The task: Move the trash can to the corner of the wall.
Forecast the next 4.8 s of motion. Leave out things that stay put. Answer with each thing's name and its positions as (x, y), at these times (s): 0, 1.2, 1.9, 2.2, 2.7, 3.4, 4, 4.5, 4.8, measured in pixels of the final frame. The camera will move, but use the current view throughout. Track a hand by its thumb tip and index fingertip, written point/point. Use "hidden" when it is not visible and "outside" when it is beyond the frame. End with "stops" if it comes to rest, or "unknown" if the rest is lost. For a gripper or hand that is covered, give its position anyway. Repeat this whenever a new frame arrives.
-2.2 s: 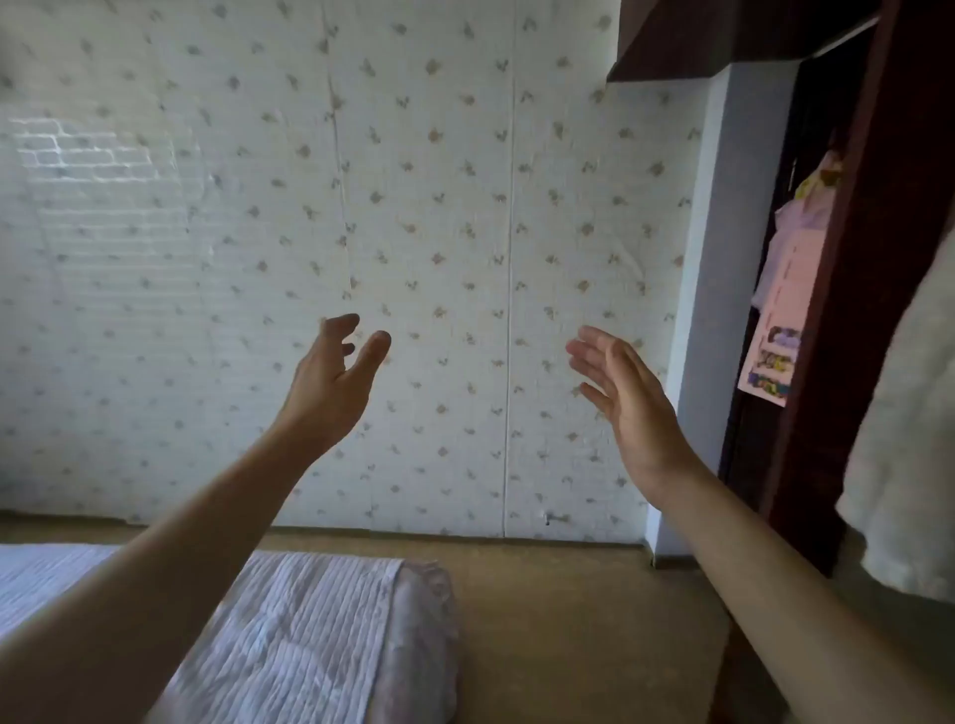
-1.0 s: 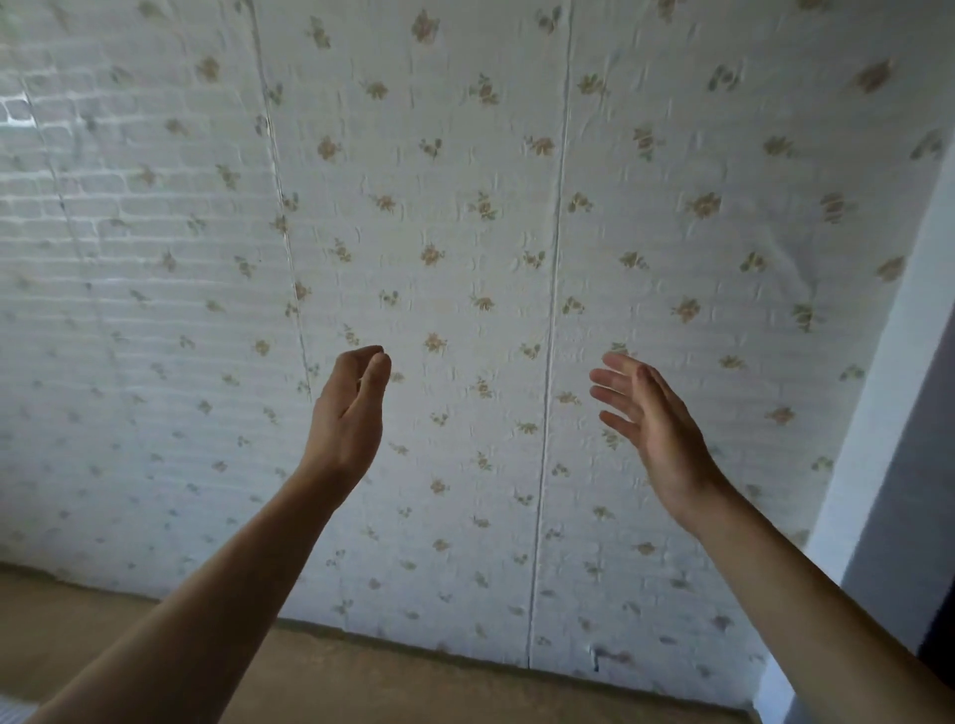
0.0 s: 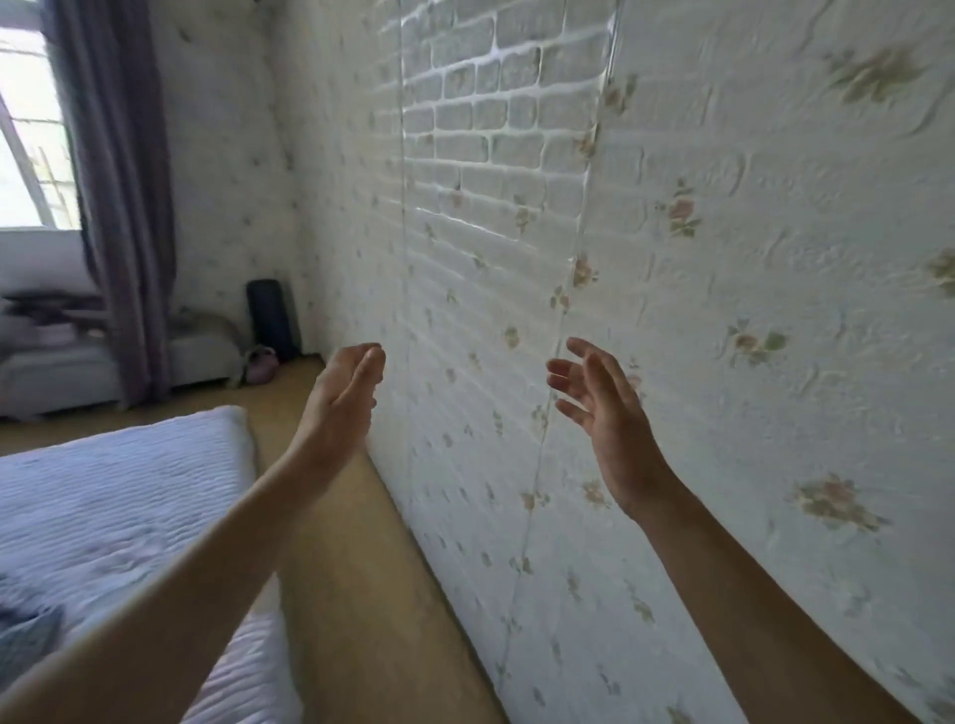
left hand: (382, 345)/(391, 358) (225, 204)/(222, 207) (225, 178)/(222, 180) (211, 176)/(208, 179) (213, 188)/(209, 194) (148, 186)/(141, 190) (56, 191)/(47, 199) outside outside
right hand: (588, 351)/(561, 340) (320, 189)/(313, 193) (290, 169)/(283, 173) (269, 173)/(263, 175) (255, 175)/(247, 181) (189, 169)/(173, 176) (88, 171)/(68, 181) outside outside

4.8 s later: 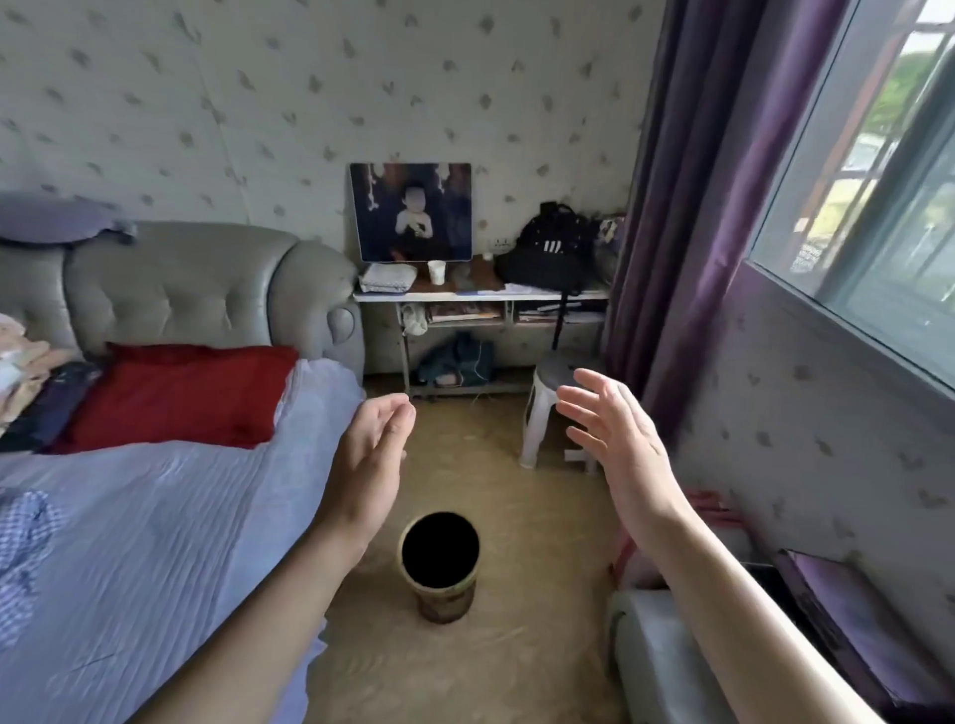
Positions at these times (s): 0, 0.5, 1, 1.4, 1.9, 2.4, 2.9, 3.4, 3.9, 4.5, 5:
maroon trash can with yellow rim: (440, 564) (440, 564) (440, 564) (440, 564) (444, 558) (496, 506) (567, 470) (595, 483) (606, 496) (615, 493) (600, 514)
left hand: (404, 404)/(413, 393) (395, 327)/(399, 327) (414, 447)/(417, 446) (409, 514)/(410, 520) (411, 537)/(409, 538) (458, 481)/(458, 477) (520, 435)/(524, 431) (560, 436)/(561, 437) (570, 445)/(566, 441) (576, 444)/(572, 439) (593, 391)/(592, 391)
right hand: (603, 382)/(573, 370) (493, 302)/(482, 299) (483, 433)/(473, 428) (476, 504)/(474, 499) (483, 551)/(479, 544) (524, 515)/(528, 499) (585, 470)/(578, 466) (613, 475)/(610, 468) (614, 477)/(624, 476) (621, 462)/(642, 471) (628, 410)/(636, 410)

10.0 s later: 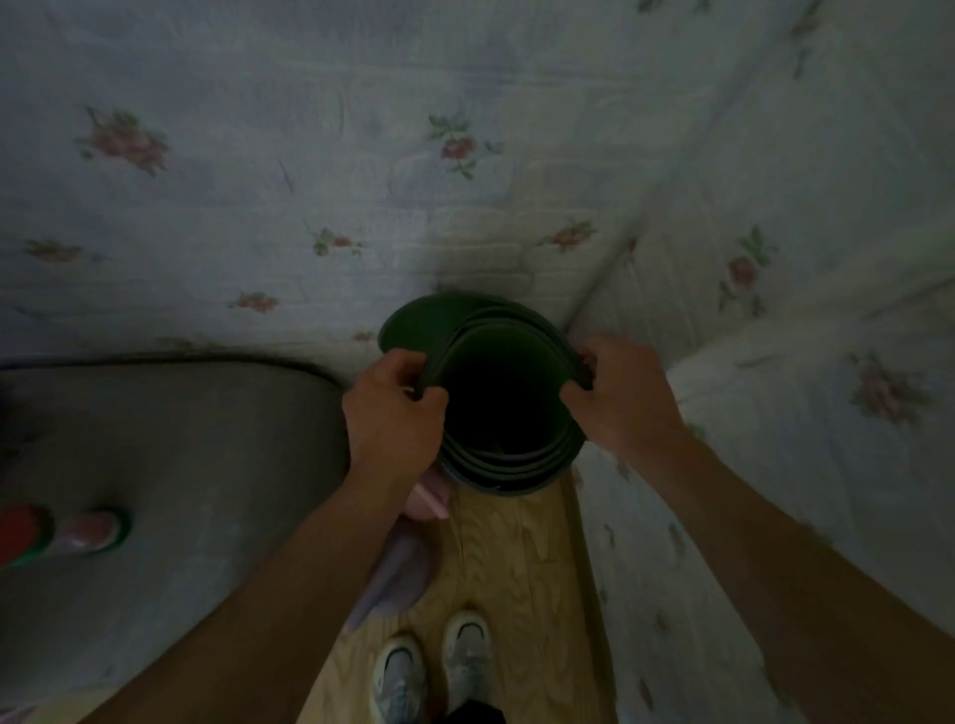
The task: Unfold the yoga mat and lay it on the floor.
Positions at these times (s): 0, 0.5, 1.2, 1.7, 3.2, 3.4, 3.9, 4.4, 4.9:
green and blue yoga mat: (492, 391) (520, 514) outside outside outside outside outside outside outside
left hand: (432, 386)/(432, 360) (439, 664)/(466, 646) outside outside outside outside outside outside outside
right hand: (569, 381)/(569, 384) (672, 648)/(669, 634) outside outside outside outside outside outside outside

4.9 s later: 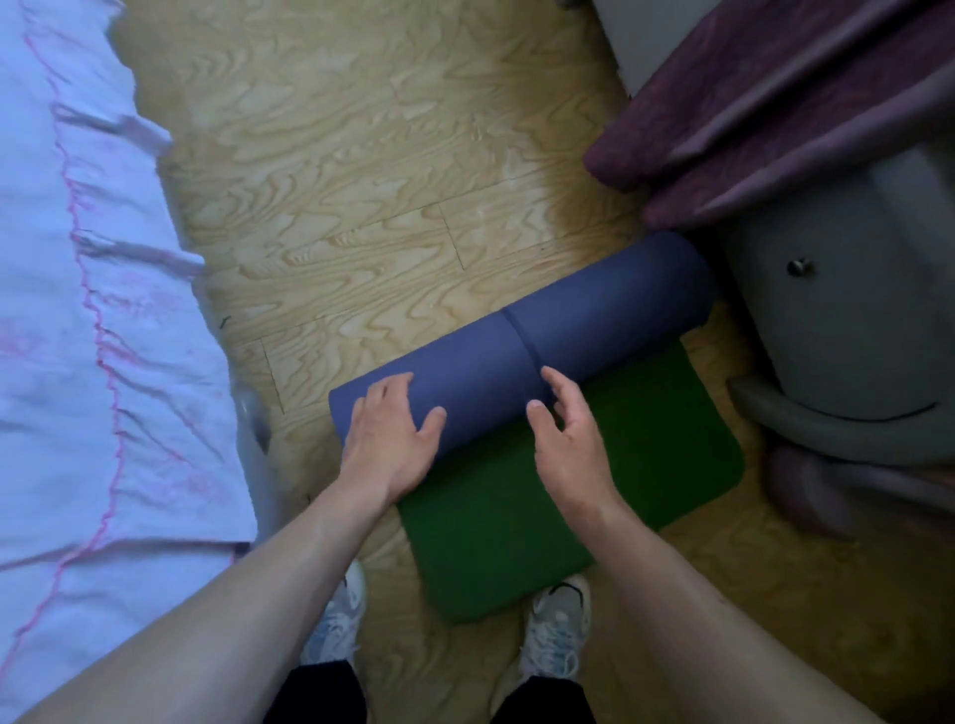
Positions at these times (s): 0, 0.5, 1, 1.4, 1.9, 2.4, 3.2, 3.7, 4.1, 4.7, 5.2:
green and blue yoga mat: (530, 403) (533, 404) (490, 316) (449, 271) (357, 169) (308, 80) outside outside outside outside (398, 160)
left hand: (439, 406)/(407, 371) (473, 432)/(447, 353) (374, 279)/(345, 238) (335, 255)/(303, 206) (251, 156)/(224, 124) (221, 118)/(190, 77) outside outside outside outside outside
right hand: (534, 397)/(541, 361) (491, 434)/(485, 342) (424, 252)/(427, 194) (402, 212)/(405, 146) (301, 119)/(301, 47) (233, 33)/outside outside outside outside outside outside

